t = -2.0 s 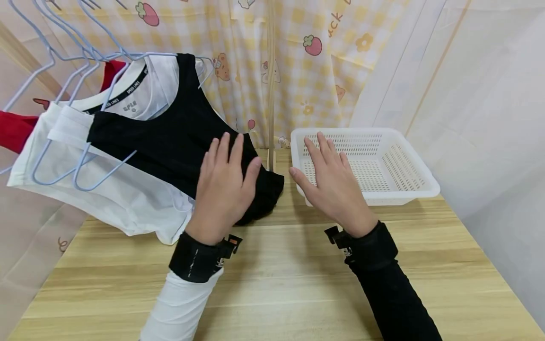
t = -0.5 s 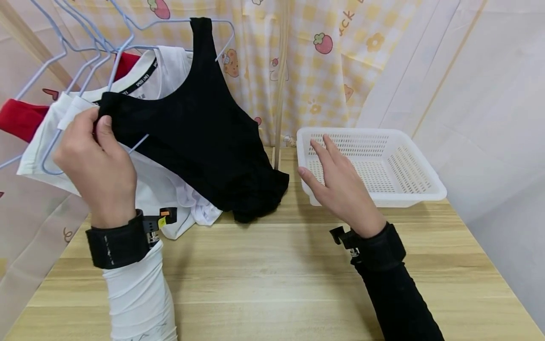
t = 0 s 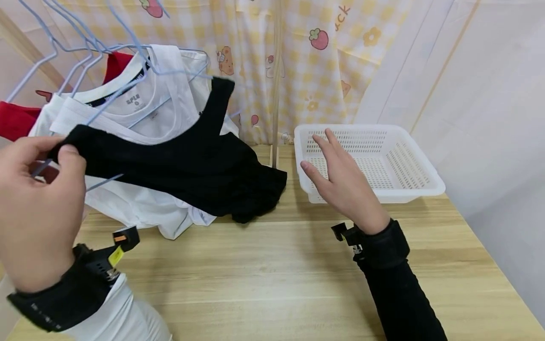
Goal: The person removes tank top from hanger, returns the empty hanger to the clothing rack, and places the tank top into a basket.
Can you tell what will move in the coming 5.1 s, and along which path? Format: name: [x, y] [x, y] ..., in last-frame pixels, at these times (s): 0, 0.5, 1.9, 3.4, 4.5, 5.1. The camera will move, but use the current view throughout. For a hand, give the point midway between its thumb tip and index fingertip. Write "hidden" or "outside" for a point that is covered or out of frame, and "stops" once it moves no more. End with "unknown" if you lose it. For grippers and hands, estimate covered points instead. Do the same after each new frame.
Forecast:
black tank top: hidden hidden [243, 193] [264, 212] stops
light blue wire hanger: hidden hidden [212, 163] [147, 116] [216, 72] [228, 85]
right hand: [305, 148] [306, 143] [327, 146] [300, 174] [308, 172] [305, 171]

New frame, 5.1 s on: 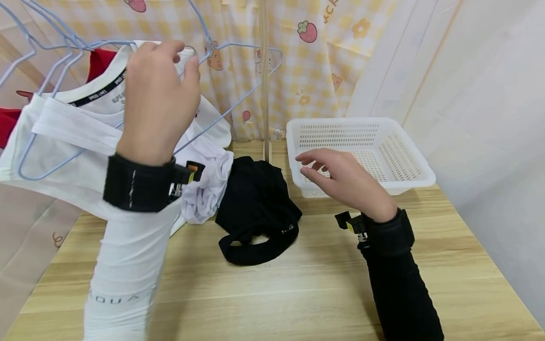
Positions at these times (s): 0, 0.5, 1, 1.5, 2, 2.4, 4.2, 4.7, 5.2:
black tank top: [258, 208] [258, 208] [258, 208] [251, 212] [255, 223] [272, 255] [359, 155] stops
light blue wire hanger: [213, 81] [198, 89] stops
left hand: [185, 49] [136, 107] [125, 111] [134, 117] [135, 118] [135, 118] [126, 117] [124, 117] [27, 117]
right hand: [296, 166] [275, 167] [240, 194] [237, 206] [243, 210] [259, 238] [306, 141] [294, 168] [301, 169]

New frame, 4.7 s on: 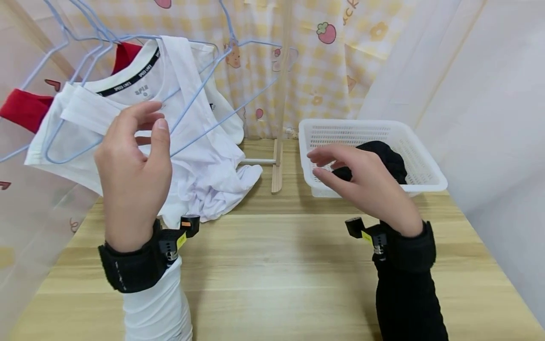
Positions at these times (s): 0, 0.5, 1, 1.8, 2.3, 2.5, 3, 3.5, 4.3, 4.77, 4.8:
plain white tank top: [196, 152] [196, 152] [182, 150] [174, 158] [166, 182] [180, 185] [236, 201] [264, 206] [273, 207] [285, 215] [285, 215]
light blue wire hanger: [115, 83] [115, 83] [141, 87] [110, 90] [149, 148] [172, 158] [249, 187] [303, 161] [300, 153] [277, 180] [276, 182]
left hand: [151, 110] [61, 106] [86, 108] [28, 117] [28, 145] [44, 150] [140, 157] [202, 143] [201, 142] [260, 162] [267, 164]
right hand: [309, 166] [316, 168] [317, 169] [321, 168] [324, 167] [325, 167] [339, 161] [371, 149] [378, 149] [347, 166] [344, 167]

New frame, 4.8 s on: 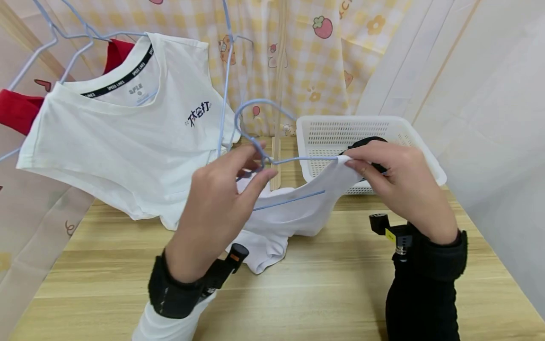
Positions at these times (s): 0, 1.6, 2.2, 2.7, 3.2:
plain white tank top: [285, 213] [267, 224] stops
light blue wire hanger: [275, 180] hidden hidden [154, 97] [185, 51]
right hand: [344, 163] [281, 191] [303, 174] [310, 172] [313, 173]

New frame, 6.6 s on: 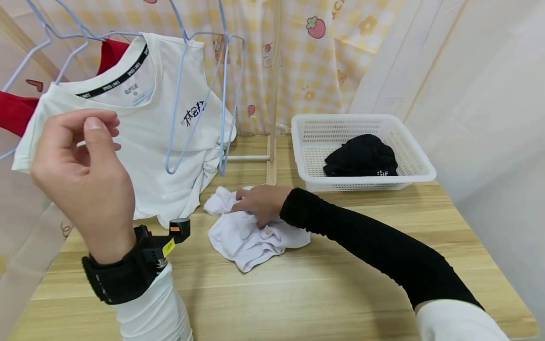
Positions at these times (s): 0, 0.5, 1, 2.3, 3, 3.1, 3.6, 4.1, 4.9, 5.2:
plain white tank top: [255, 230] [270, 246] [330, 162] [320, 156] stops
light blue wire hanger: [94, 66] [94, 66] [94, 66] [94, 66] [94, 66] [94, 66] [94, 66] [94, 66] [96, 67] [108, 66]
left hand: [93, 110] [89, 112] [84, 113] [88, 113] [108, 116] [115, 117] [135, 121] [68, 115] [44, 99] [59, 97]
right hand: [240, 220] [258, 233] [325, 144] [322, 153] [291, 128] [285, 130] [301, 141] [309, 147] [312, 148] [314, 147]

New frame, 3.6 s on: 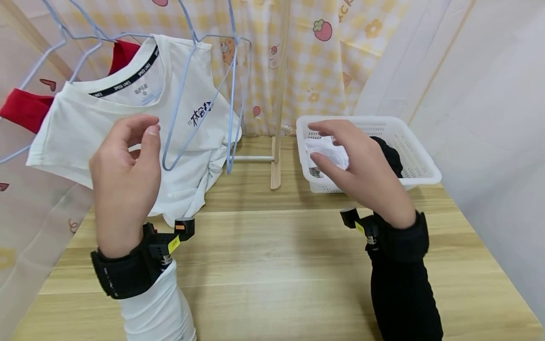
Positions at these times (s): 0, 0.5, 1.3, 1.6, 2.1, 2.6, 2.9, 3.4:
white printed tank top with black neck tape: [158, 131] [158, 131] [151, 131] [158, 131] [161, 128] [154, 136] [151, 159] [155, 181]
light blue wire hanger: [106, 66] [106, 66] [110, 67] [121, 66] [117, 62] [105, 67] [131, 103] [167, 142]
left hand: [147, 120] [83, 114] [60, 98] [74, 96] [63, 95] [40, 103] [40, 122] [65, 142]
right hand: [309, 141] [317, 147] [320, 148] [322, 147] [327, 146] unknown

